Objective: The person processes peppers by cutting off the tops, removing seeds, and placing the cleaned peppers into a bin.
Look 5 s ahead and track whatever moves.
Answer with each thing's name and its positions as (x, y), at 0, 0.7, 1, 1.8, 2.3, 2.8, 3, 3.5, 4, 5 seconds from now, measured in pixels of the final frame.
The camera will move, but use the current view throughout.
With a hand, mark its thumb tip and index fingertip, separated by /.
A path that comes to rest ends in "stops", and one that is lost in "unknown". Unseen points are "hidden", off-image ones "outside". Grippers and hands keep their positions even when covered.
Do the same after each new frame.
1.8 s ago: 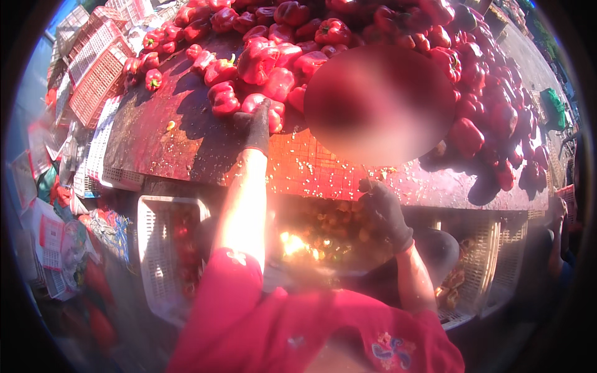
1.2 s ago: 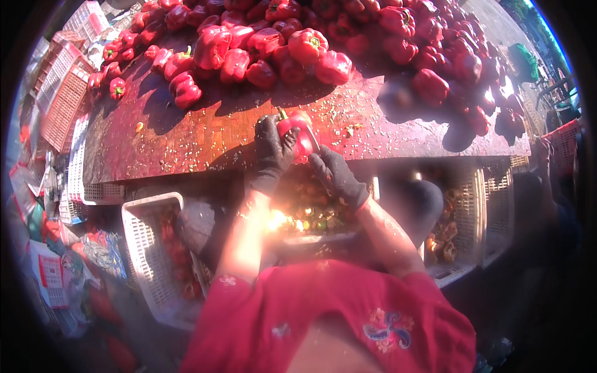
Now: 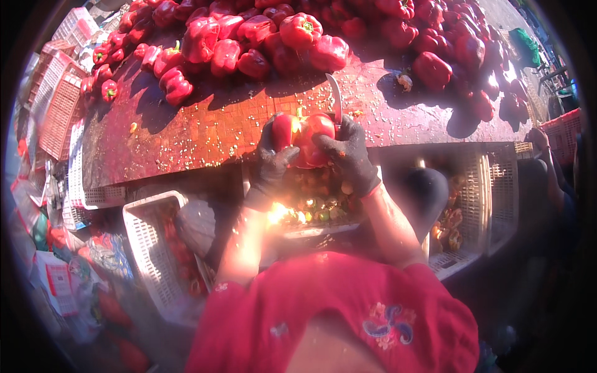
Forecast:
small curved knife: (336, 101) (312, 84) (302, 77) (331, 92) (322, 105) (311, 120) (308, 113) (287, 122) (306, 85) (312, 92)
red bell pepper: (303, 140) (287, 135) (299, 142) (252, 139) (135, 232) hidden hidden hidden hidden hidden
red bell pepper: (175, 86) (175, 86) (175, 86) (175, 86) (175, 86) (182, 90) (238, 118) (275, 128) (278, 108) (288, 118)
left hand: (297, 148)/(284, 118) (272, 137)/(263, 114) (275, 143)/(268, 124) (243, 143)/(229, 110) (138, 226)/(112, 203) (192, 89)/(170, 78) (222, 106)/(229, 101) (265, 113)/(253, 109) (261, 112)/(248, 107) (290, 128)/(271, 112)
right hand: (316, 139)/(316, 120) (281, 129)/(275, 107) (302, 103)/(305, 100) (327, 123)/(341, 120) (329, 161)/(330, 151) (328, 145)/(325, 131) (313, 144)/(314, 133) (291, 144)/(298, 149) (295, 125)/(311, 107) (299, 124)/(314, 119)

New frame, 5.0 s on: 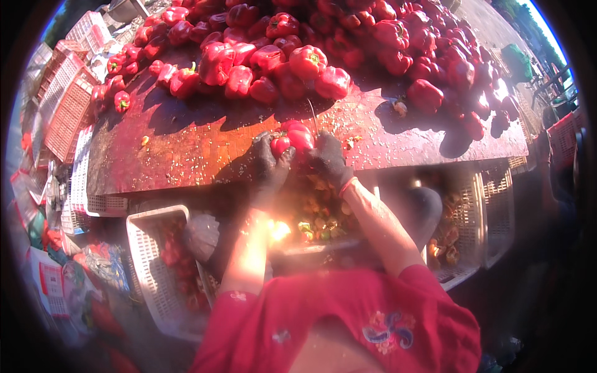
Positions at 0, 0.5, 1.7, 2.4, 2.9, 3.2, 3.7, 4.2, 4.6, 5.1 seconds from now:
small curved knife: (313, 117) (319, 127) (247, 137) (257, 116) (264, 104) (234, 131) (244, 92) (283, 118) (321, 145) (322, 139)
red bell pepper: (292, 142) (294, 147) (249, 166) (266, 151) (259, 152) (260, 148) (260, 143) (151, 223) hidden hidden
large red bell pepper: (217, 63) (217, 63) (217, 63) (217, 63) (217, 63) (217, 63) (217, 63) (217, 63) (221, 57) (193, 82)
left hand: (294, 151)/(277, 136) (289, 157)/(273, 134) (244, 164)/(246, 147) (263, 142)/(251, 136) (249, 146)/(246, 139) (248, 150)/(244, 134) (244, 148)/(240, 136) (133, 223)/(110, 222) (234, 77)/(214, 58) (183, 84)/(181, 80)
right hand: (301, 148)/(315, 144) (311, 155)/(311, 157) (259, 170)/(254, 138) (264, 150)/(278, 144) (264, 131)/(266, 114) (260, 146)/(254, 134) (250, 106)/(263, 100) (308, 190)/(309, 172) (328, 170)/(333, 161) (326, 173)/(329, 166)

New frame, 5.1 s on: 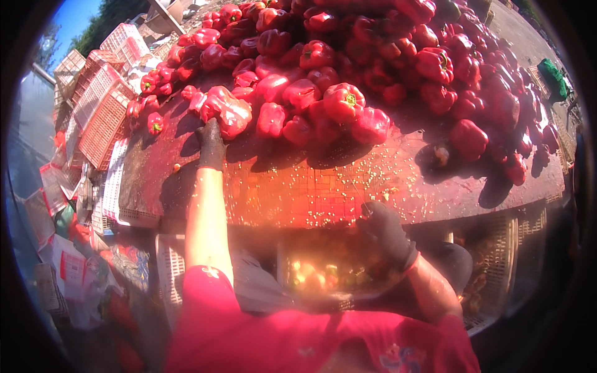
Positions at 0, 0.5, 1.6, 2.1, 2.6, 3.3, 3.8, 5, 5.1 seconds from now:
small curved knife: (357, 190) (359, 184) (366, 216) (359, 147) (361, 158) (351, 159) (323, 140) hidden hidden
large red bell pepper: (227, 113) (333, 197) (327, 191) (332, 189) (334, 186) (324, 196) (314, 198) hidden hidden
left hand: (215, 116)/(214, 111) (321, 209)/(314, 186) (314, 184)/(303, 178) (315, 184)/(308, 178) (318, 187)/(311, 166) (316, 188)/(302, 177) (304, 192)/(282, 175) (177, 263)/(164, 256) (215, 196)/(201, 186)
right hand: (358, 223)/(362, 216) (343, 218)/(345, 190) (358, 245)/(363, 243) (349, 178)/(362, 169) (351, 187)/(362, 180) (353, 192)/(362, 168) (333, 162)/(342, 150) (340, 221)/(348, 215) (365, 211)/(375, 202)

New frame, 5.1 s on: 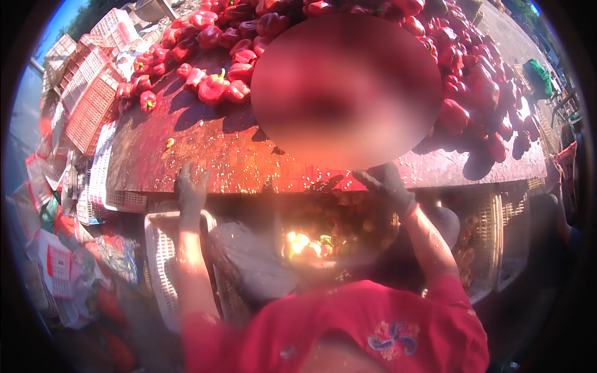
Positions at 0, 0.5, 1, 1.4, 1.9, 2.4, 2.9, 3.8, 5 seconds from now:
small curved knife: hidden hidden (323, 173) (332, 165) (344, 155) (357, 143) (345, 131) hidden (344, 145)
red bell pepper: hidden (262, 101) (310, 176) (303, 177) (327, 184) (325, 163) (341, 160) (344, 173) hidden
red bell pepper: (291, 107) (291, 107) (291, 107) (291, 107) (291, 107) (291, 107) (291, 107) (291, 107) (296, 130)
left hand: (207, 172)/(192, 162) (264, 111)/(251, 91) (311, 170)/(292, 160) (302, 169)/(288, 161) (319, 177)/(316, 168) (306, 170)/(318, 159) (332, 168)/(327, 157) (332, 181)/(330, 171) (286, 120)/(263, 113)
right hand: (356, 175)/(364, 169) (356, 179)/(362, 164) (322, 196)/(323, 193) (319, 189)/(326, 172) (332, 185)/(324, 174) (335, 177)/(333, 170) (342, 168)/(340, 154) (351, 183)/(347, 170) (354, 170)/(355, 157)

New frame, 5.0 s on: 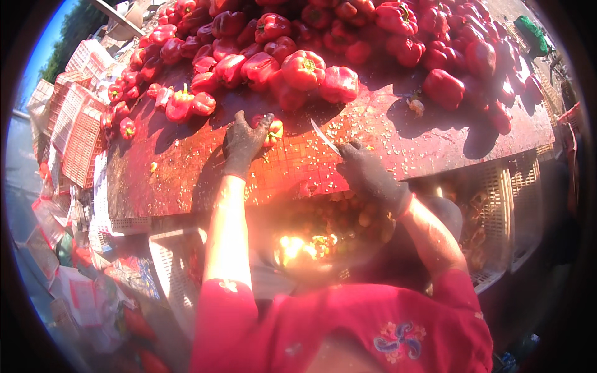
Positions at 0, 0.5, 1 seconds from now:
small curved knife: (326, 138) (305, 160) (310, 152)
red bell pepper: (268, 131) (292, 169) (295, 178)
left hand: (262, 117)/(238, 114) (286, 158)/(276, 153) (286, 164)/(286, 157)
right hand: (340, 166)/(340, 151) (311, 179)/(312, 187) (302, 190)/(299, 174)

